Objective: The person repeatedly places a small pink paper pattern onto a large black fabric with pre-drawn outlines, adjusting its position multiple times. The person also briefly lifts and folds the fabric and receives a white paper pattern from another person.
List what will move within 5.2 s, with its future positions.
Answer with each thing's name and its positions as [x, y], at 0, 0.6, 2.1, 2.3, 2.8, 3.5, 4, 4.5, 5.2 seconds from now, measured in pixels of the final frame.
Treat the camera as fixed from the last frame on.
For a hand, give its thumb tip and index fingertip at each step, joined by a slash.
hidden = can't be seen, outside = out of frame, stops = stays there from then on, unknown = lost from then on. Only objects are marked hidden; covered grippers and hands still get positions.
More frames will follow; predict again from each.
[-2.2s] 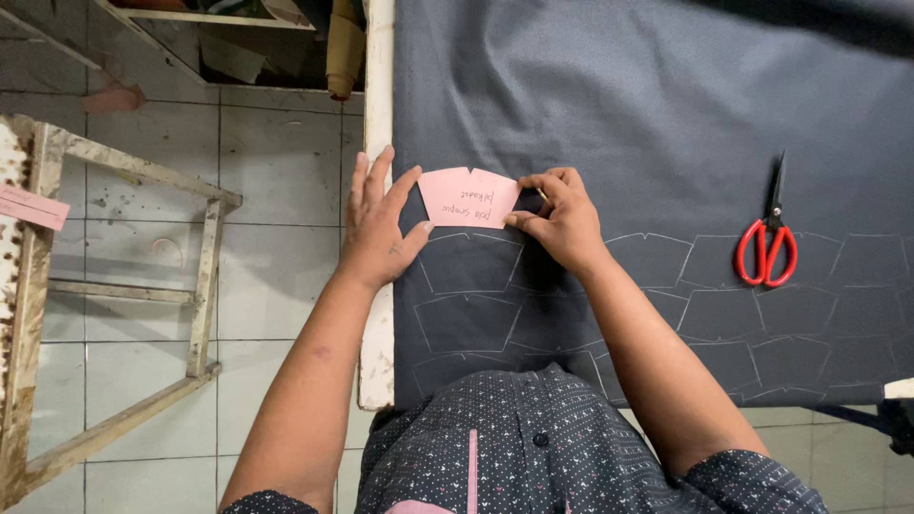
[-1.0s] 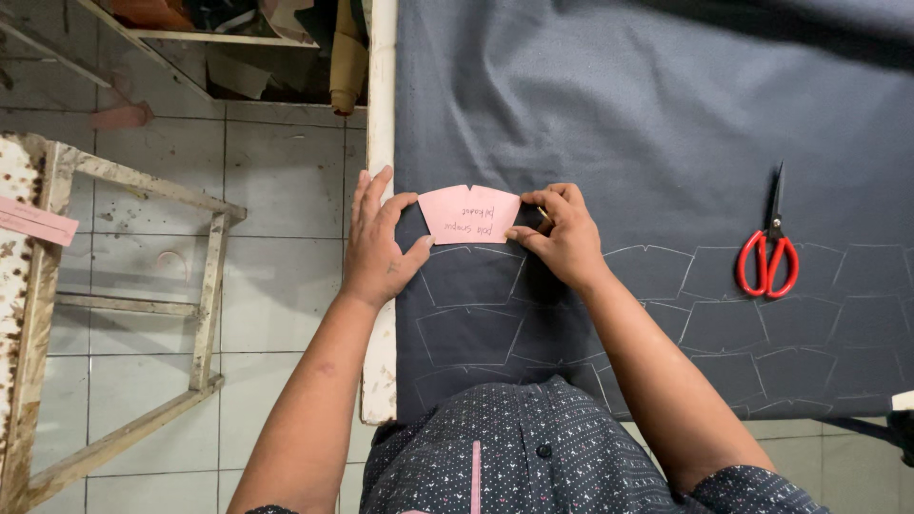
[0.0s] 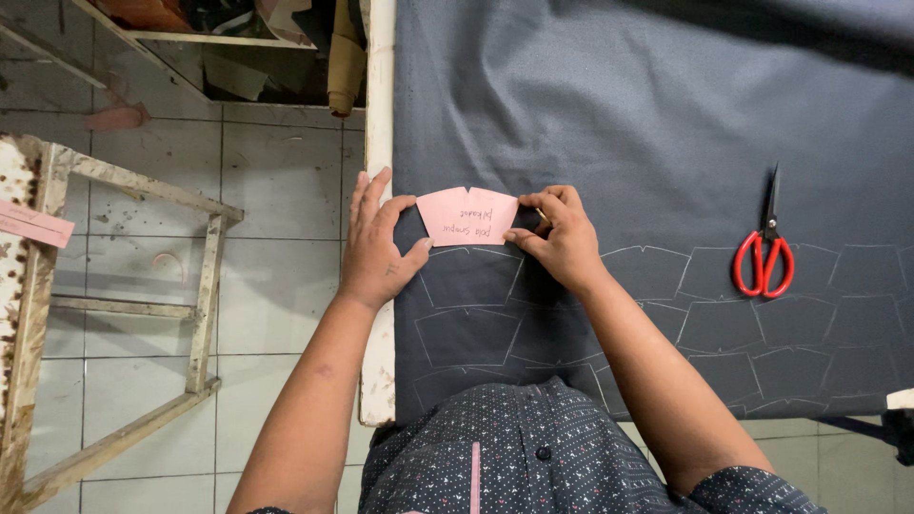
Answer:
thin yellow marking pen: [541, 214] [532, 183] [438, 187] [470, 182] [478, 185] [504, 191] [535, 203] [518, 250] [479, 248]
left hand: [428, 243]/[415, 203] [506, 278]/[490, 227] [509, 289]/[487, 229] [508, 288]/[488, 230] [511, 288]/[492, 232] [502, 285]/[495, 232] [503, 208]/[499, 213] [498, 192]/[479, 229] [475, 219]/[473, 196]
right hand: [506, 237]/[524, 201] [517, 203]/[520, 186] [433, 189]/[436, 185] [470, 182]/[473, 178] [479, 190]/[479, 185] [498, 194]/[503, 186] [535, 204]/[539, 199] [519, 255]/[520, 246] [486, 251]/[483, 245]

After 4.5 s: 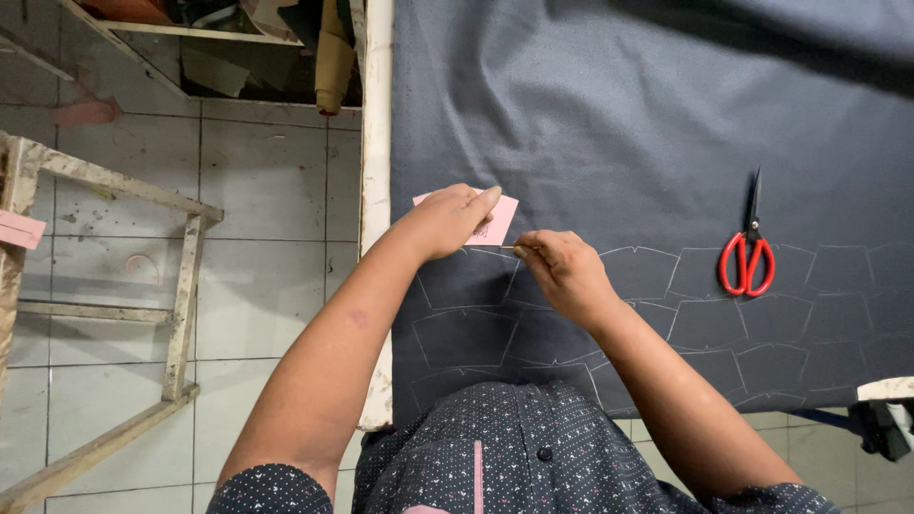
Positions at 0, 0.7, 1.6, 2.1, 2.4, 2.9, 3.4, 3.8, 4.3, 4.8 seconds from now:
small pink paper pattern: [470, 218] [470, 217] [556, 219] [553, 221] [549, 219] [542, 218] stops
thin yellow marking pen: [517, 248] [478, 247] [627, 224] [607, 242] [606, 240] stops
left hand: [498, 191]/[477, 228] [474, 218]/[471, 196] [510, 248]/[506, 221] [506, 242]/[507, 229] [505, 241]/[504, 231] [498, 238]/[498, 229] [494, 238]/[496, 229] [494, 236]/[495, 227] [505, 238]/[495, 231] [524, 246]/[524, 245]
right hand: [519, 253]/[519, 245] [486, 250]/[482, 244] [596, 225]/[596, 220] [591, 246]/[588, 220] [591, 246]/[586, 221] [582, 233]/[583, 220] stops

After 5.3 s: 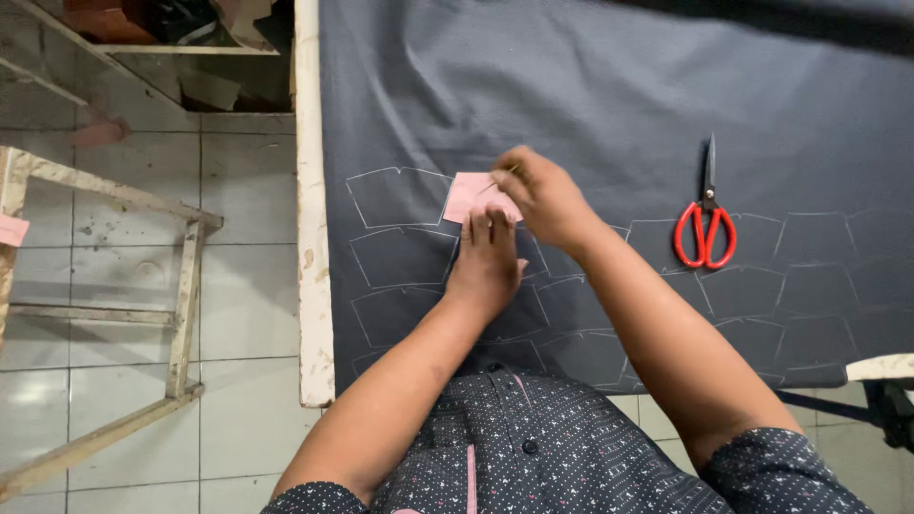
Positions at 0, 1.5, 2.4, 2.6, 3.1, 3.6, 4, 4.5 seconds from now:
small pink paper pattern: [484, 198] [494, 196] [504, 200] [502, 198] [501, 198] [505, 195] [499, 199] [559, 154]
thin yellow marking pen: [503, 177] [533, 162] [547, 216] [516, 223] [511, 224] [477, 227] [527, 193] [573, 192]
left hand: [523, 262]/[503, 206] [520, 262]/[512, 220] [515, 182]/[506, 211] [512, 176]/[501, 208] [509, 171]/[499, 208] [499, 158]/[505, 200] [489, 187]/[491, 190] [498, 260]/[472, 213]
right hand: [498, 176]/[497, 170] [530, 156]/[535, 153] [545, 216]/[550, 213] [513, 228]/[519, 222] [507, 227]/[512, 221] [482, 232]/[479, 219] [519, 188]/[516, 184] [587, 174]/[596, 163]

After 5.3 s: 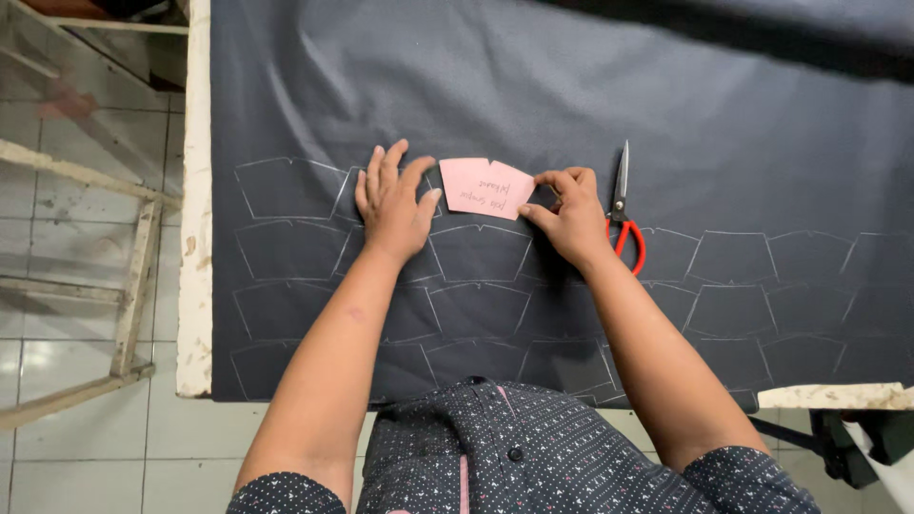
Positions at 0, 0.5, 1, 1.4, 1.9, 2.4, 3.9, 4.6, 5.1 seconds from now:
thin yellow marking pen: [558, 198] [559, 203] [558, 204] [557, 205] [555, 206] [550, 185] [484, 163] [510, 168] [547, 184]
left hand: [440, 196]/[432, 158] [440, 198]/[435, 175] [437, 199]/[432, 178] [437, 201]/[431, 181] [438, 199]/[432, 181] [513, 248]/[496, 208] [524, 265]/[501, 205] [523, 267]/[506, 208] [509, 215]/[506, 208]
right hand: [522, 210]/[537, 181] [522, 210]/[538, 177] [518, 217]/[535, 180] [517, 219]/[536, 184] [517, 218]/[535, 182] [521, 202]/[549, 156] [482, 160]/[485, 159] [508, 168]/[511, 163] [545, 179]/[551, 176]

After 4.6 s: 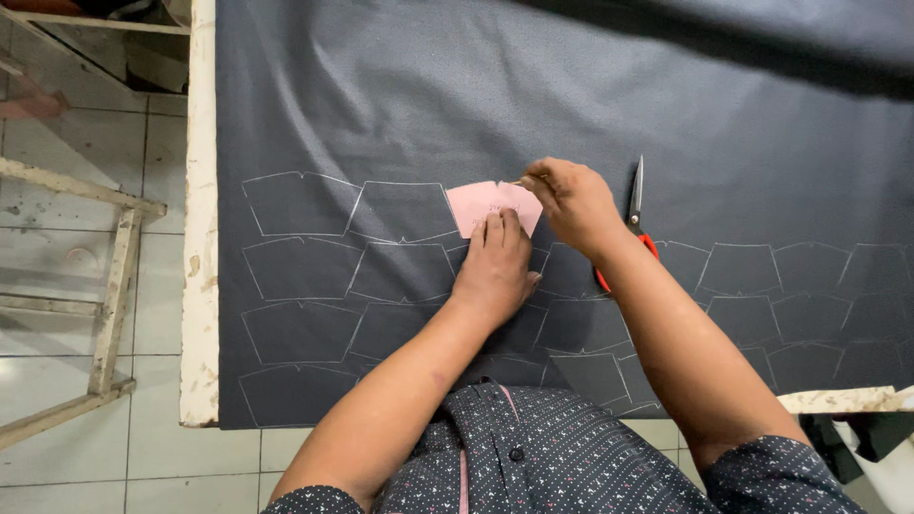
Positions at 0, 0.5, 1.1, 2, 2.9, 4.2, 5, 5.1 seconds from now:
small pink paper pattern: [494, 208] [499, 209] [502, 211] [499, 207] [586, 200] [575, 209] stops
thin yellow marking pen: [526, 181] [563, 197] [548, 240] [635, 246] hidden hidden hidden hidden
red-handled scissors: [633, 233] [633, 233] [633, 233] [631, 233] [751, 257] stops
left hand: [535, 279]/[519, 221] [523, 228]/[519, 220] [512, 184]/[504, 211] [497, 241]/[503, 186] [573, 218]/[570, 215] [532, 230]/[526, 226] stops
right hand: [524, 181]/[526, 176] [562, 193]/[567, 190] [549, 246]/[551, 237] [611, 250]/[641, 234] [680, 246]/[695, 232] [615, 230]/[619, 209] stops

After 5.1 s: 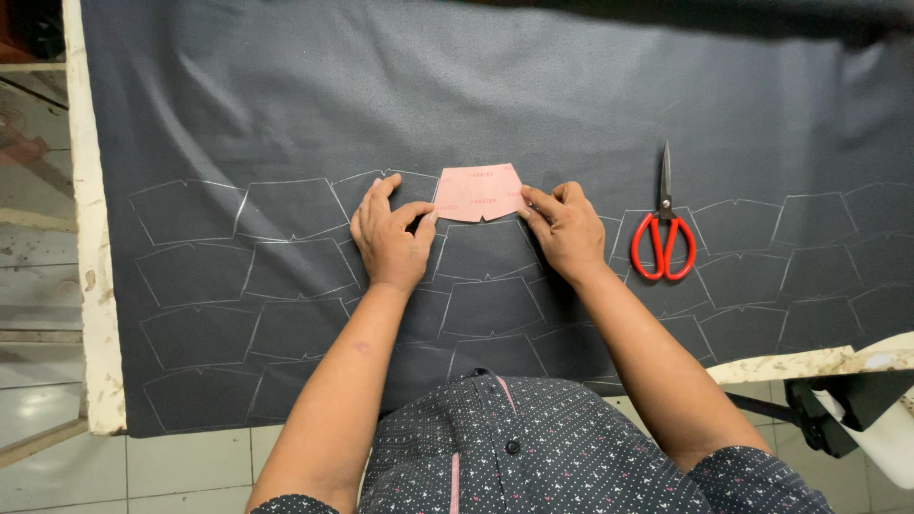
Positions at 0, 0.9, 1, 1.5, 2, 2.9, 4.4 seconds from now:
thin yellow marking pen: hidden hidden hidden [445, 184] [447, 156] [525, 159] [493, 216]
left hand: [435, 216]/[431, 214] [485, 241]/[484, 199] [488, 251]/[488, 204] [492, 250]/[491, 208] [491, 248]/[495, 210] [491, 233]/[498, 208] [498, 176]/[488, 203]
right hand: [522, 212]/[526, 190] [539, 201]/[536, 185] [547, 169]/[542, 162] [432, 188]/[437, 189] [438, 156]/[445, 153] [521, 159]/[526, 154] [491, 218]/[492, 209]

